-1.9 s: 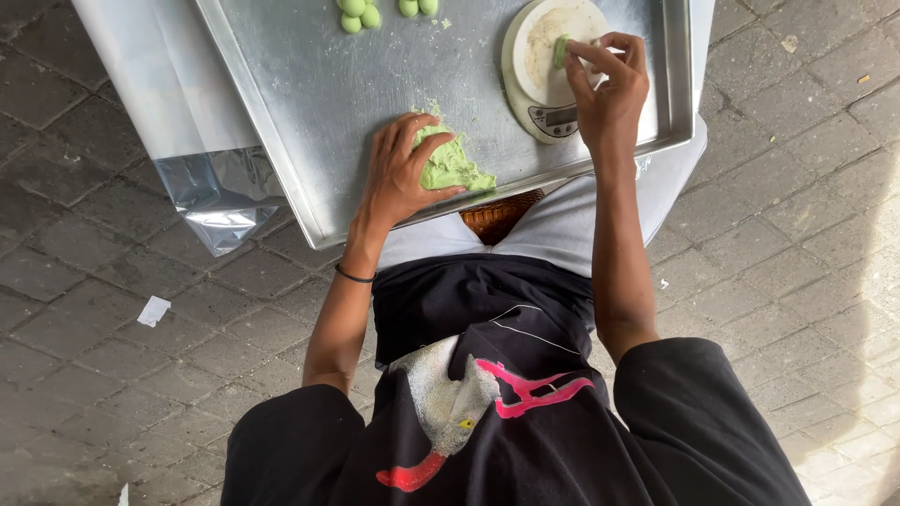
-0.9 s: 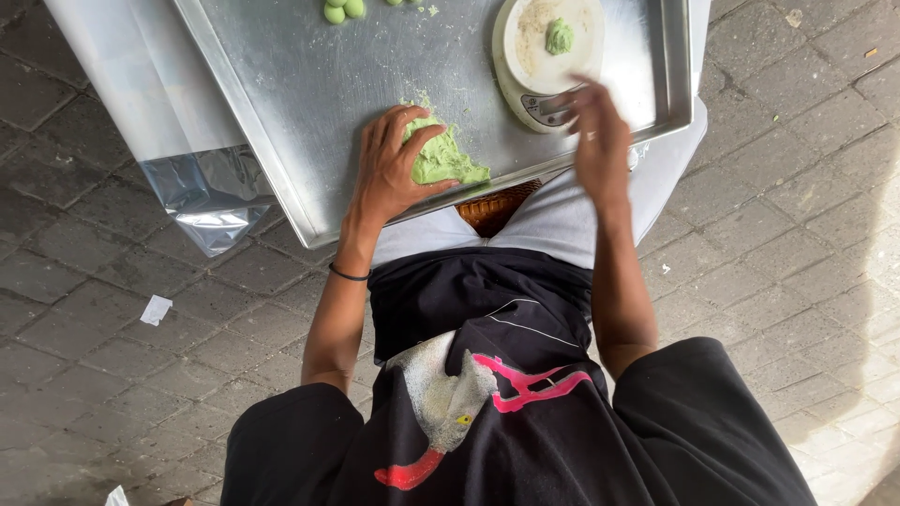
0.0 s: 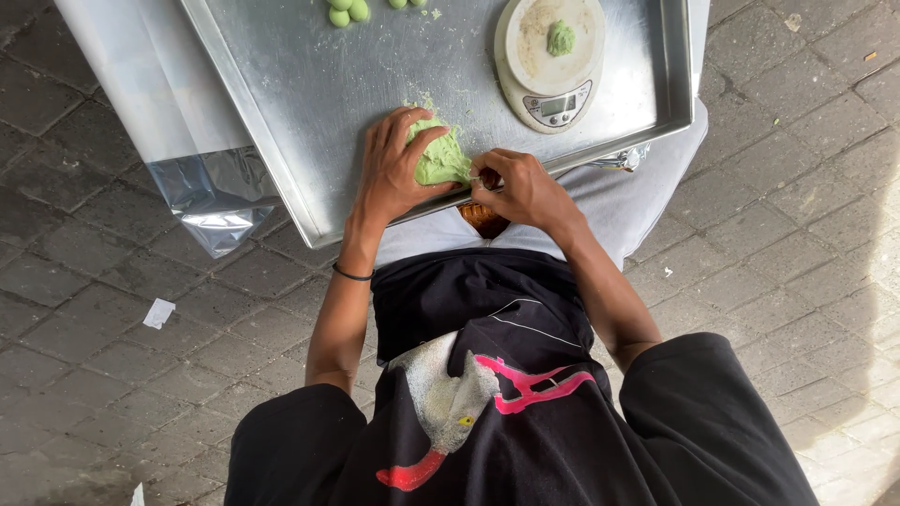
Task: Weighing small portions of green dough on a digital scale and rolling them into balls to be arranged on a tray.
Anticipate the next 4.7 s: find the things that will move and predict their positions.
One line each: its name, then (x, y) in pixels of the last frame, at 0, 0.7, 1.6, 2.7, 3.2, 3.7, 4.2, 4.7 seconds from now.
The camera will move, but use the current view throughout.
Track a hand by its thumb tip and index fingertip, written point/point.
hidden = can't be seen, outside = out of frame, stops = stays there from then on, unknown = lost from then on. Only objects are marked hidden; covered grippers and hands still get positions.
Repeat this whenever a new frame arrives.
small green dough piece: (560, 39) (560, 37) (561, 38) (535, 68) (455, 148) (412, 146) (450, 148) (471, 143)
left hand: (459, 179)/(447, 133) (466, 182)/(448, 128) (466, 184)/(447, 130) (469, 189)/(449, 128) (457, 151)/(453, 124) (412, 141)/(419, 123) (445, 150)/(447, 136) (463, 159)/(465, 141)
right hand: (471, 184)/(473, 176) (561, 41)/(573, 30) (596, 27)/(602, 11) (525, 89)/(542, 51) (460, 164)/(459, 124) (462, 176)/(461, 159) (462, 159)/(471, 146) (473, 145)/(483, 136)

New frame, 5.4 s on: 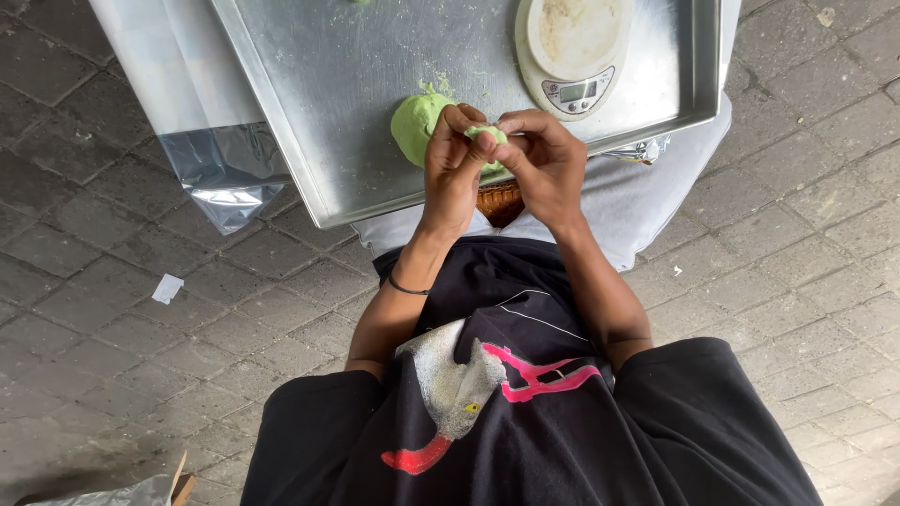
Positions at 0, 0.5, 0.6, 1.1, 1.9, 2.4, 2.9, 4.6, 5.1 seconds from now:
small green dough piece: (487, 136) (496, 145) (499, 152) (503, 131) (519, 122) (510, 127) (500, 116) (463, 133) (511, 130)
left hand: (487, 134)/(479, 133) (478, 138)/(488, 103) (489, 144)/(488, 122) (511, 140)/(495, 114) (508, 138)/(504, 112) (507, 143)/(498, 116) (495, 130)/(487, 101) (453, 129)/(453, 110) (501, 144)/(498, 121)
right hand: (491, 143)/(499, 124) (492, 158)/(506, 128) (495, 154)/(522, 101) (513, 151)/(500, 124) (526, 112)/(528, 109) (515, 125)/(514, 120) (513, 124)/(535, 74) outside (519, 140)/(523, 124)

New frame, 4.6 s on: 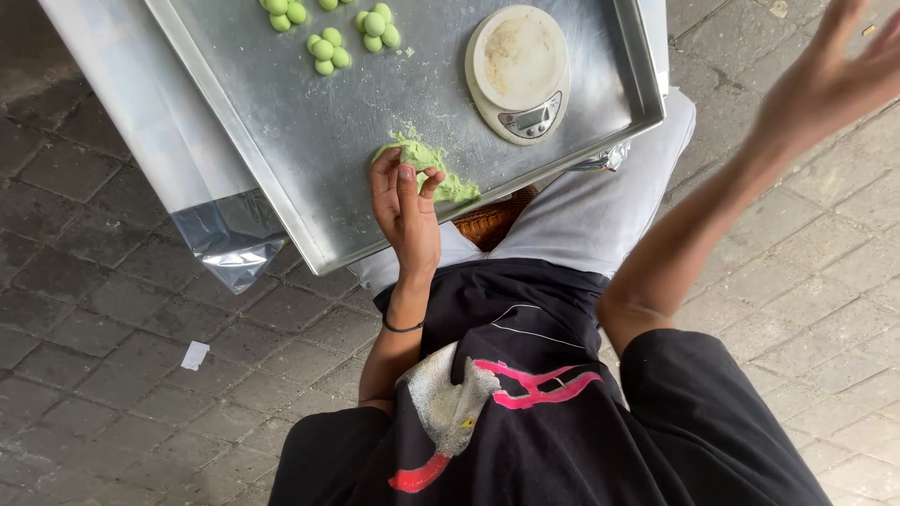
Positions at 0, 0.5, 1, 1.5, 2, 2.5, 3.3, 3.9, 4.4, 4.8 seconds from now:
small green dough piece: (412, 170) (455, 161) (470, 169) (462, 173) (450, 187) (467, 184) (454, 183) (455, 178) (473, 175) (465, 175)
left hand: (405, 167)/(404, 151) (450, 175)/(446, 154) (468, 188)/(440, 155) (458, 183)/(451, 165) (438, 191)/(425, 150) (464, 194)/(456, 173) (464, 190)/(440, 145) (458, 188)/(451, 154) (470, 183)/(464, 158) (470, 184)/(464, 156)
right hand: outside (467, 168)/(469, 154) (477, 153)/(473, 155) (473, 156)/(453, 150) (455, 183)/(448, 180) (474, 169)/(476, 165) (467, 180)/(476, 174) (462, 178)/(458, 169) (482, 163)/(483, 161) (472, 174)/(467, 167)

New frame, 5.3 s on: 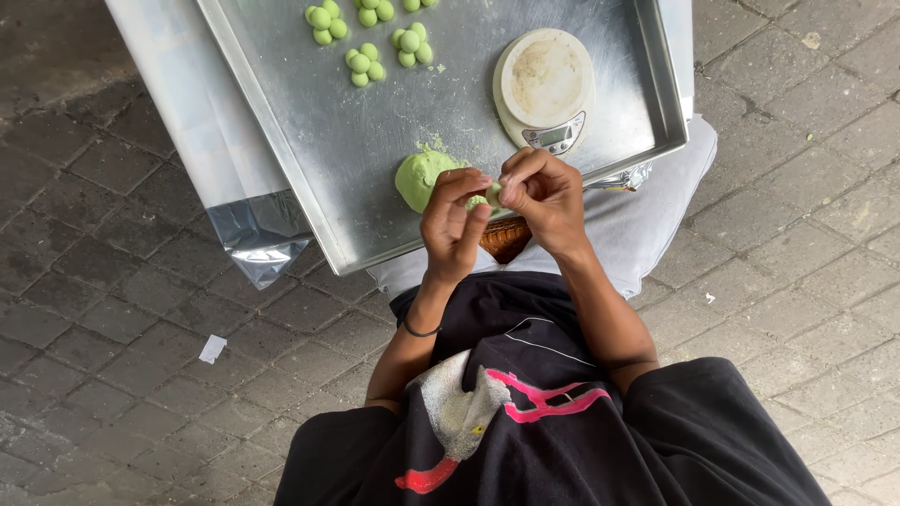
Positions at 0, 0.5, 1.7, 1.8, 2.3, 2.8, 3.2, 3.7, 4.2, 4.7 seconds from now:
small green dough piece: (495, 194) (490, 191) (495, 188) (496, 185) (499, 180) (501, 188) (494, 175) (496, 184) (489, 187) (489, 189)
left hand: (487, 203)/(489, 179) (504, 200)/(485, 179) (501, 194)/(474, 150) (496, 189)/(478, 159) (503, 192)/(488, 175) (491, 185)/(491, 174) (494, 183)/(486, 165) (486, 183)/(488, 171) (497, 196)/(480, 181) (478, 188)/(489, 177)
right hand: (498, 190)/(507, 185) (501, 188)/(489, 178) (502, 192)/(509, 182) (497, 185)/(512, 159) (507, 178)/(501, 173) (502, 181)/(510, 174) (498, 180)/(496, 160) (493, 184)/(501, 175) stops

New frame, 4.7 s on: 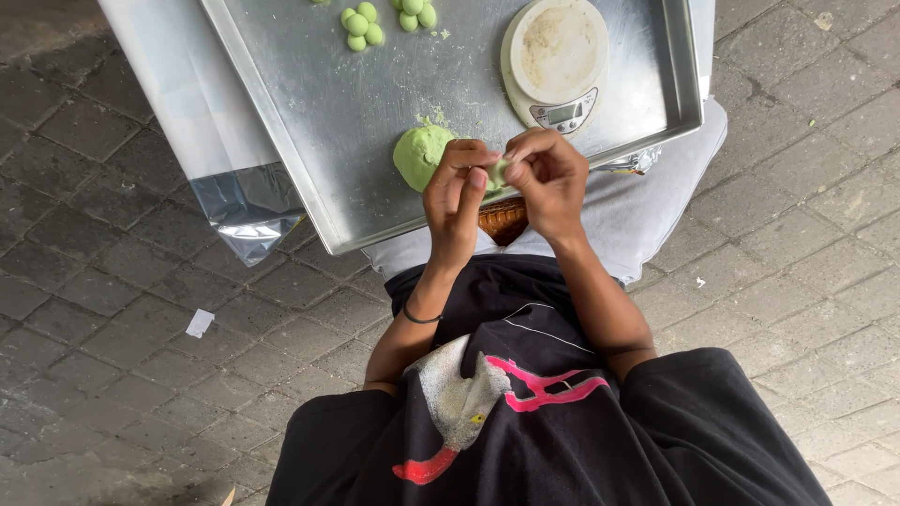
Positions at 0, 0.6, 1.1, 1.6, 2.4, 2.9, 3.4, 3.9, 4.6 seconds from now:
small green dough piece: (496, 171) (477, 166) (385, 147) (410, 154) (463, 165) (477, 160) (479, 171) (483, 174) (480, 187)
left hand: (487, 170)/(498, 158) (472, 169)/(475, 147) (377, 158)/(375, 131) (409, 164)/(403, 136) (466, 178)/(455, 150) (475, 175)/(470, 147) (471, 170)/(484, 144) (467, 171)/(483, 153) (458, 173)/(469, 132)
right hand: (504, 162)/(509, 155) (485, 172)/(496, 139) (462, 156)/(457, 144) (470, 162)/(470, 158) (482, 158)/(487, 147) (485, 156)/(481, 142) (495, 154)/(491, 159) (494, 157)/(491, 159) (481, 197)/(484, 181)

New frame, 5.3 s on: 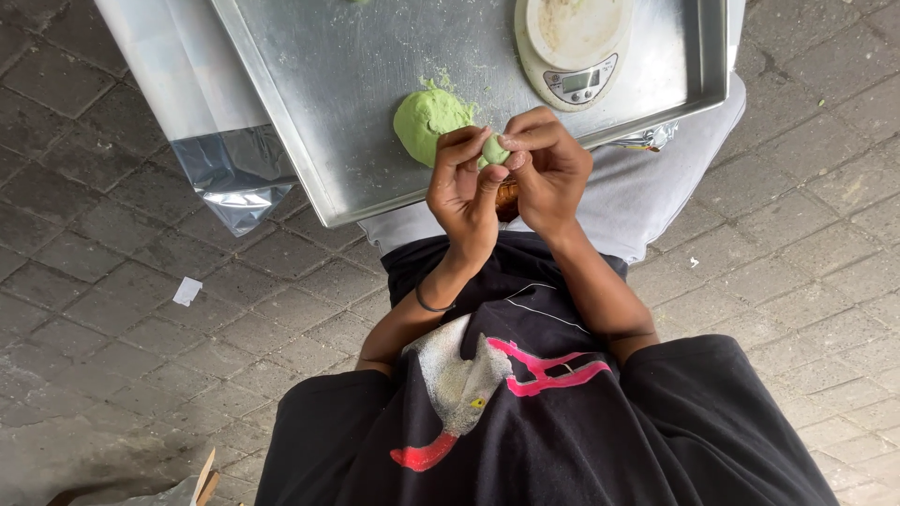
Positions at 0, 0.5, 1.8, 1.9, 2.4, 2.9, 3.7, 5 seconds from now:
small green dough piece: (495, 149) (492, 159) (510, 138) (507, 145) (503, 151) (503, 147) (503, 137) hidden
left hand: (511, 166)/(491, 132) (503, 170)/(485, 138) (510, 156)/(502, 132) (511, 158)/(504, 136) (492, 149)/(504, 131) (510, 157)/(508, 126) (506, 156)/(501, 132) (525, 186)/(555, 134)
right hand: (509, 155)/(501, 141) (499, 154)/(506, 152) (520, 143)/(524, 119) (521, 143)/(522, 134) (510, 140)/(513, 140) (517, 145)/(514, 138) (514, 144)/(515, 139) (549, 297)/(509, 115)

